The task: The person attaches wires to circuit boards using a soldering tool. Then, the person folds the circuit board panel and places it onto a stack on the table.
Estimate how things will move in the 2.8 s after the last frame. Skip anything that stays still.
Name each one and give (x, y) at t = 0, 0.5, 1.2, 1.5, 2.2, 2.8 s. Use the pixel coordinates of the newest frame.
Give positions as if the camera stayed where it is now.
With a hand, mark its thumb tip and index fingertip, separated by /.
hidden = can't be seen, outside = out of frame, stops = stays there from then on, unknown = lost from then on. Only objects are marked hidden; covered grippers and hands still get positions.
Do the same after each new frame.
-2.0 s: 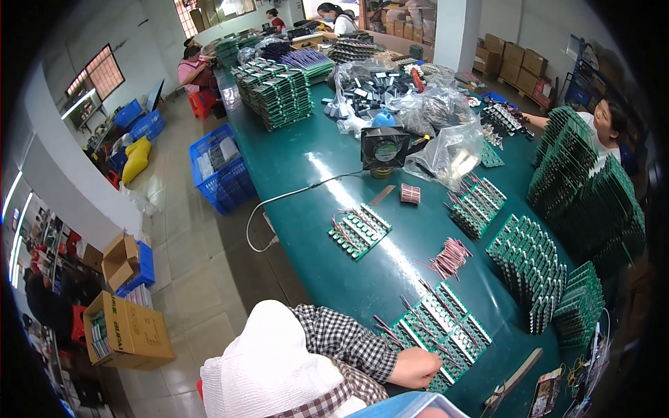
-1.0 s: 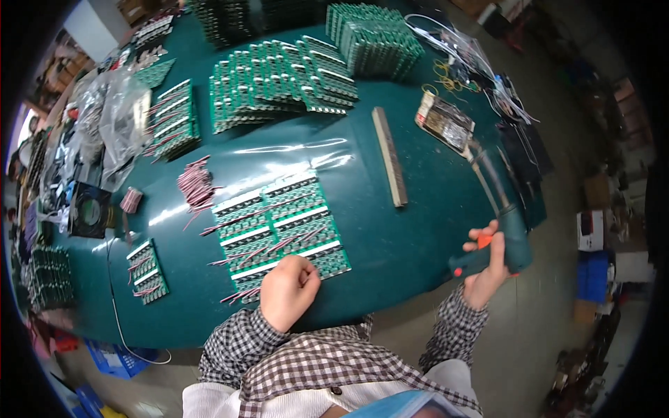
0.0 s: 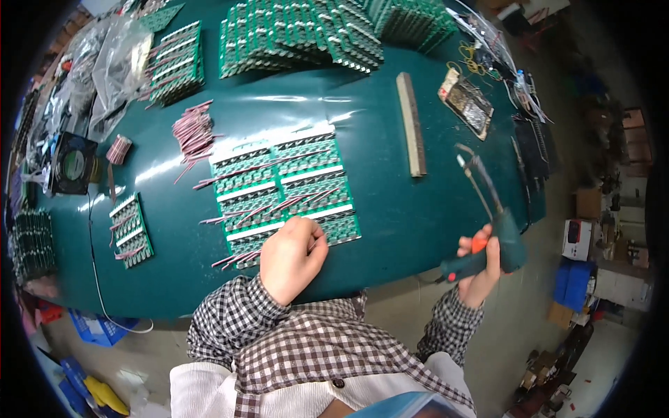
teal soldering gun: (504, 236) (449, 274) (442, 278) (448, 281) (434, 284) (434, 287)
left hand: (320, 239)/(315, 237) (366, 243)/(366, 227) (349, 228)/(356, 227) (316, 244)/(314, 231) (326, 238)/(323, 235) (327, 238)/(325, 235)
right hand: (495, 238)/(488, 228) (453, 284)/(433, 274) (447, 292)/(423, 282) (446, 299)/(428, 280) (422, 303)/(416, 285) (417, 308)/(417, 288)

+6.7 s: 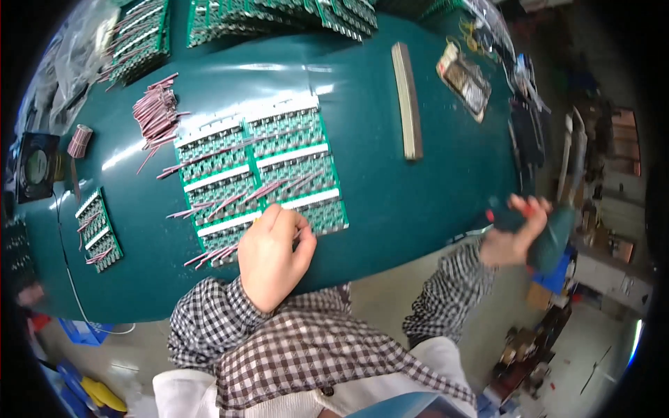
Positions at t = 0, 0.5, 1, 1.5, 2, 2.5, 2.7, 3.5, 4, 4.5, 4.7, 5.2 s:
teal soldering gun: (552, 228) (449, 258) (421, 295) (422, 294) (422, 293) (426, 297) (422, 297) (429, 226) (420, 214) (426, 206) (421, 202) (459, 218)
green circuit board panel with wires: (298, 167) (298, 167) (298, 167) (298, 167) (298, 167) (298, 167) (298, 167) (298, 167) (293, 174) (307, 165) (315, 158) (321, 144)
short red, white and black wire: hidden hidden hidden hidden hidden hidden hidden (297, 250) (292, 248) (315, 227) (329, 205) (348, 228)
left hand: (300, 232)/(297, 233) (302, 231)/(299, 231) (304, 234)/(301, 232) (304, 234)/(300, 232) (306, 235)/(303, 232) (306, 234)/(302, 233) (305, 235)/(303, 232) (299, 239)/(296, 239) (287, 234)/(282, 223) (282, 219)/(253, 182) (297, 216)/(261, 181) (317, 236)/(295, 190)
right hand: (512, 187)/(514, 177) (453, 267)/(430, 262) (401, 316)/(399, 298) unknown

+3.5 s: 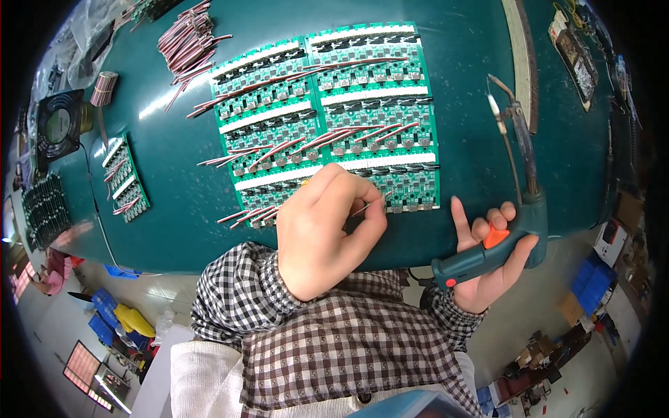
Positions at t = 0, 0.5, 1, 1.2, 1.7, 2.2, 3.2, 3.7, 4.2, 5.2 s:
teal soldering gun: (528, 222) (523, 204) (533, 197) (529, 189) (557, 221) (554, 212) (551, 201) (518, 182) (529, 187) (529, 178)
green circuit board panel with wires: (376, 113) (376, 113) (398, 104) (408, 97) (422, 79) (399, 93) (410, 107) (393, 107) (389, 112) (389, 112)
short red, white and black wire: (364, 208) (359, 205) (391, 183) (416, 161) (437, 199) (443, 247) (405, 181) (387, 181) (398, 189) hidden
short red, white and black wire: hidden hidden hidden hidden hidden hidden hidden hidden (177, 92) (195, 97)
left hand: (373, 201)/(369, 200) (358, 194)/(354, 178) (355, 173)/(319, 116) (379, 174)/(331, 116) (404, 211)/(381, 136) (387, 272)/(346, 186) (390, 186)/(373, 132) (347, 186)/(325, 127) (178, 127)/(168, 115) (202, 106)/(201, 101)
right hand: (536, 242)/(510, 213) (533, 226)/(504, 195) (542, 219)/(516, 184) (539, 210)/(511, 173) (557, 240)/(544, 201) (554, 228)/(537, 195) (555, 222)/(536, 193) (522, 199)/(490, 169) (533, 201)/(508, 178) (533, 187)/(512, 167)

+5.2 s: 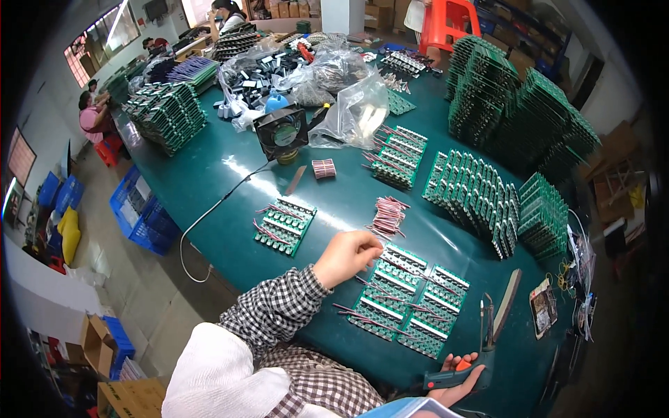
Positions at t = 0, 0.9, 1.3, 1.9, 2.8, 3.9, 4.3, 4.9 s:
teal soldering gun: (484, 362) (477, 372) (475, 391) (470, 413) (457, 416) (453, 415) (470, 411) (460, 412)
short red, white and black wire: (383, 246) (430, 332) hidden hidden hidden hidden hidden hidden
left hand: (378, 250)/(377, 247) (416, 329)/(428, 319) (405, 337)/(421, 334) (417, 341)/(421, 339) (419, 341)/(421, 339) (420, 341)/(422, 338) (420, 343)/(417, 339) (418, 335)/(419, 333)
right hand: (485, 365)/(476, 356) (480, 382)/(463, 367) (475, 399)/(462, 387) outside/(454, 408) outside/(440, 412) outside/(437, 412) (461, 416)/(456, 406) (449, 417)/(447, 407)

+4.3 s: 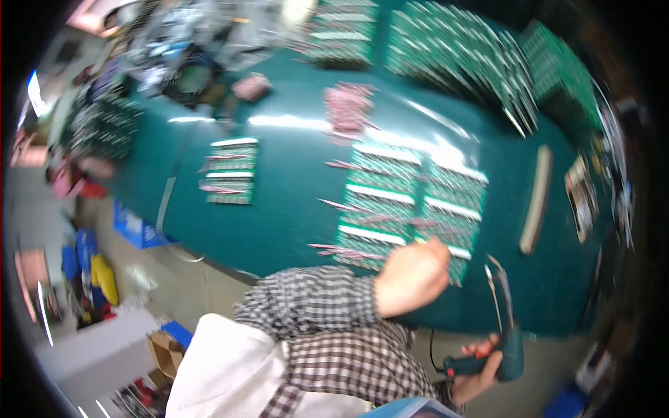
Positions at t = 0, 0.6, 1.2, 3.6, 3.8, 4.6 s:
teal soldering gun: (509, 345) (497, 350) (487, 360) stops
right hand: (499, 353)/(494, 336) (483, 360)/(483, 340) (467, 373)/(470, 352) (457, 370)/(466, 350) stops

